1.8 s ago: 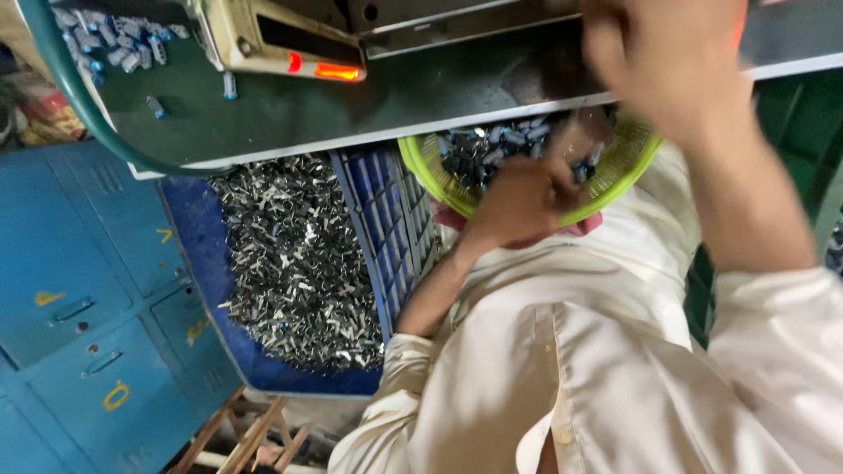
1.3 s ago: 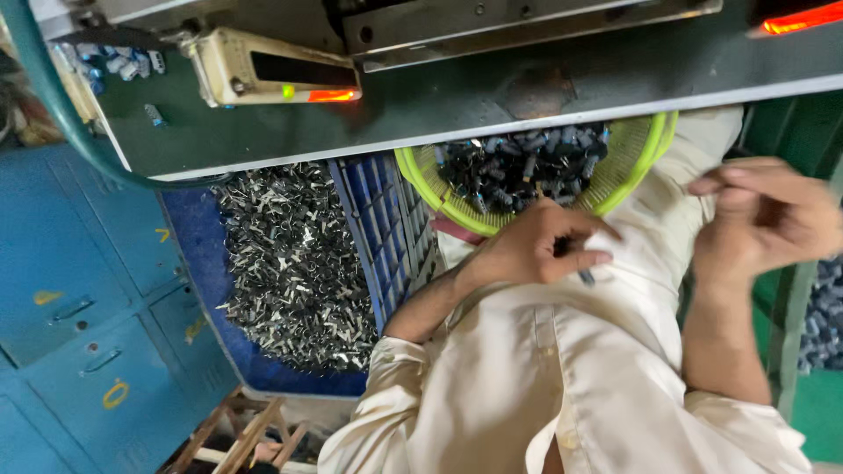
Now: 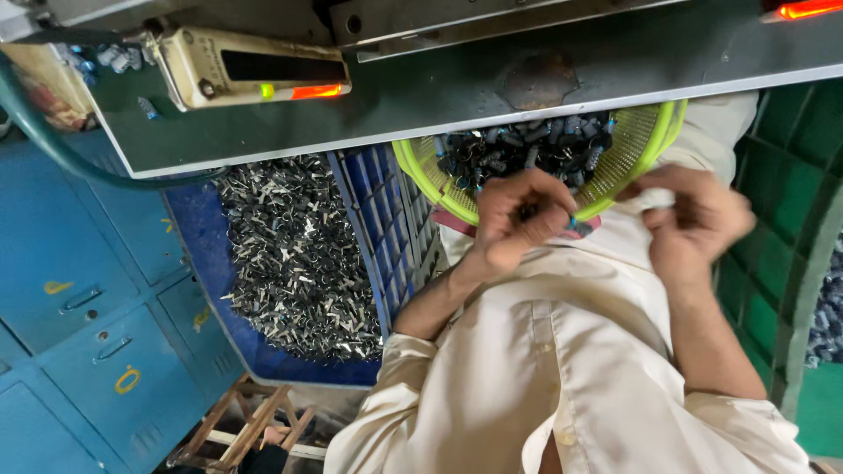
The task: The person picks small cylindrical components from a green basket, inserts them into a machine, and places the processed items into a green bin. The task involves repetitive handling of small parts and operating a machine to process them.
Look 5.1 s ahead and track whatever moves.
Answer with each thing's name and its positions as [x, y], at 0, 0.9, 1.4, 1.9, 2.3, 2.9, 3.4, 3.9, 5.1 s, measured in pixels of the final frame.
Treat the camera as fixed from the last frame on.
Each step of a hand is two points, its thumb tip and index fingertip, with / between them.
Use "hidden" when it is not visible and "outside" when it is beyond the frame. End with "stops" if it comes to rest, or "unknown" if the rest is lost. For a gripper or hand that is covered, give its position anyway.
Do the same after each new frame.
grey-blue cylindrical component: [580, 228] [578, 166] hidden hidden hidden hidden hidden hidden hidden
grey-blue cylindrical component: hidden hidden hidden hidden hidden [578, 204] [592, 160] hidden hidden
left hand: [568, 221]/[570, 211] [384, 286]/[401, 271] [535, 177]/[497, 126] [476, 203]/[502, 214] [496, 203]/[507, 206] [557, 214]/[546, 197] [510, 215]/[505, 203] [478, 207]/[488, 219] [519, 150]/[521, 141]
right hand: [633, 200]/[637, 186] [570, 158]/[599, 141] unknown

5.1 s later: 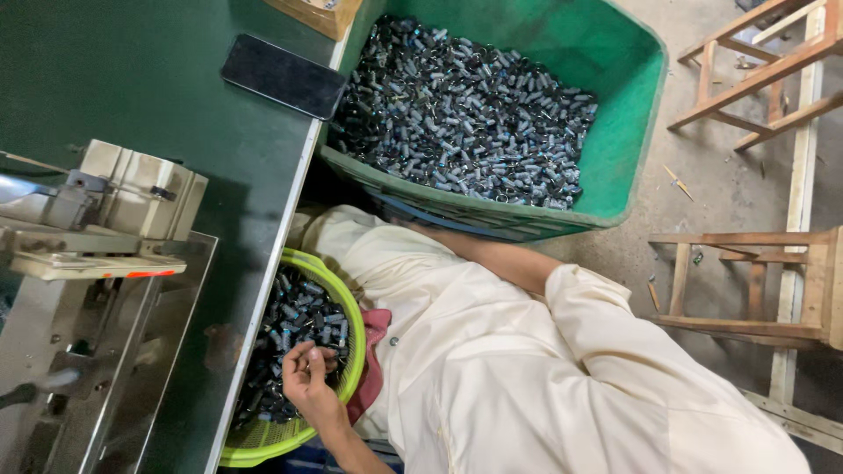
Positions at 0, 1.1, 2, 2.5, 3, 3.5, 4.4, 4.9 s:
grey-blue cylindrical component: hidden hidden [322, 374] [307, 404] hidden hidden hidden hidden
left hand: [314, 349]/[311, 344] [317, 353]/[317, 348] [323, 384]/[296, 390] [325, 422]/[308, 425] [320, 422]/[299, 428] [326, 392]/[301, 388] [304, 398]/[295, 392] [300, 372]/[287, 376]
right hand: [378, 229]/[385, 220] [346, 243]/[353, 239] [335, 371]/[312, 371] [308, 410]/[304, 393] [131, 406]/[87, 414] [90, 393]/outside [315, 387]/[293, 390] [319, 332]/[303, 323]

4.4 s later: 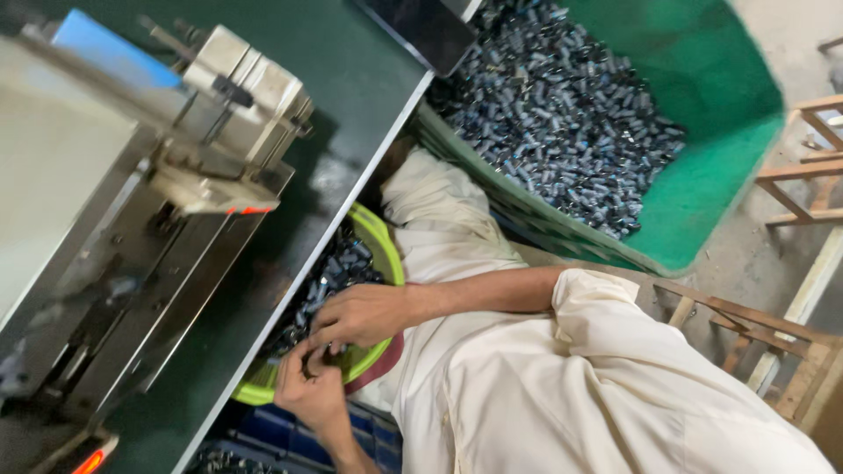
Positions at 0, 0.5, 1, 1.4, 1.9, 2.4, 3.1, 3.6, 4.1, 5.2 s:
grey-blue cylindrical component: hidden [342, 311] [346, 288] hidden hidden hidden hidden hidden hidden hidden
grey-blue cylindrical component: hidden hidden hidden hidden hidden [342, 305] [341, 342] hidden hidden hidden
left hand: [317, 350]/[311, 343] [332, 333]/[320, 333] [352, 374]/[320, 374] [315, 361]/[313, 356] [303, 372]/[309, 365] [338, 336]/[322, 329] [339, 349]/[310, 347] [331, 340]/[311, 333] [369, 287]/[360, 262] [301, 354]/[290, 361]
right hand: [338, 347]/[318, 345] [354, 295]/[343, 283] [347, 289]/[335, 275] [219, 211]/[198, 228] [322, 313]/[295, 300] [353, 292]/[357, 270] [354, 320]/[342, 326] [277, 219]/[267, 219] [256, 237]/[241, 240] [320, 257]/[324, 224]

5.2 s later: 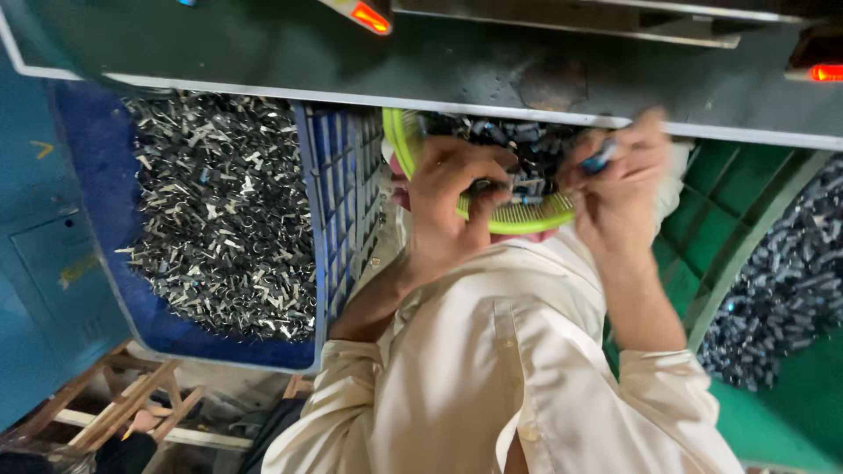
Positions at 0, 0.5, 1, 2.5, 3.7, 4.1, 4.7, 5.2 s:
grey-blue cylindrical component: hidden hidden [515, 191] [520, 248] hidden hidden hidden hidden
grey-blue cylindrical component: hidden hidden hidden hidden hidden hidden [551, 208] [603, 57]
left hand: [494, 185]/[493, 183] [481, 200]/[493, 203] [509, 199]/[496, 178] [510, 238]/[512, 239] [481, 181]/[483, 166] [490, 193]/[491, 176] [527, 228]/[528, 222] [474, 222]/[478, 228]
right hand: [590, 146]/[629, 132] outside [525, 183]/[536, 177] [534, 235]/[544, 231] [547, 233]/[521, 219] [521, 183]/[512, 169] [544, 202]/[576, 197] [582, 90]/[585, 57]

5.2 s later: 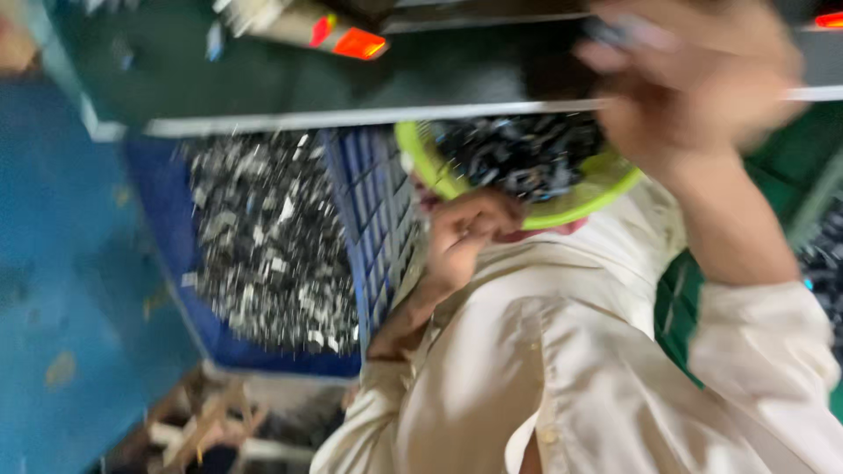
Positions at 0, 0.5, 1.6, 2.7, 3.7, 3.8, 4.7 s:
grey-blue cylindrical component: hidden hidden hidden hidden [628, 132] [650, 62] hidden
grey-blue cylindrical component: hidden hidden hidden hidden [512, 190] [506, 183] [535, 184]
left hand: [498, 218]/[504, 224] [486, 203]/[490, 216] [535, 202]/[536, 179] [565, 162]/[559, 149] [522, 190]/[516, 182] [505, 183]/[508, 175] [535, 190]/[519, 171]
right hand: [595, 71]/[592, 37] outside [569, 182]/[595, 167] unknown

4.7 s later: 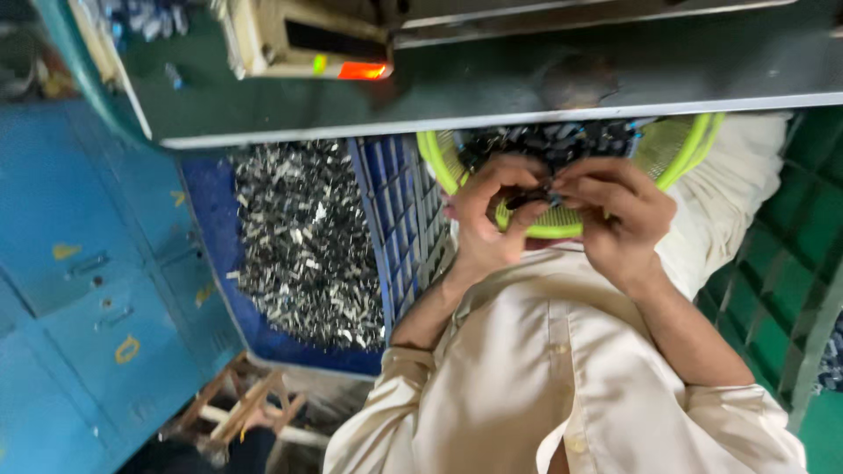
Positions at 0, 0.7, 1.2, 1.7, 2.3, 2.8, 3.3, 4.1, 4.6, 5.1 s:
grey-blue cylindrical component: [551, 195] [560, 163] hidden hidden hidden hidden hidden hidden hidden hidden
grey-blue cylindrical component: hidden hidden hidden [533, 216] [573, 196] hidden hidden hidden hidden hidden
left hand: [548, 202]/[532, 183] [469, 231]/[464, 213] [533, 208]/[532, 186] [540, 222]/[539, 204] [555, 216]/[550, 205] [511, 203]/[518, 199] [489, 209]/[507, 212] [527, 215]/[533, 200] [530, 211]/[529, 179] [544, 182]/[552, 159]
right hand: [586, 194]/[580, 179] [563, 167]/[594, 155] unknown

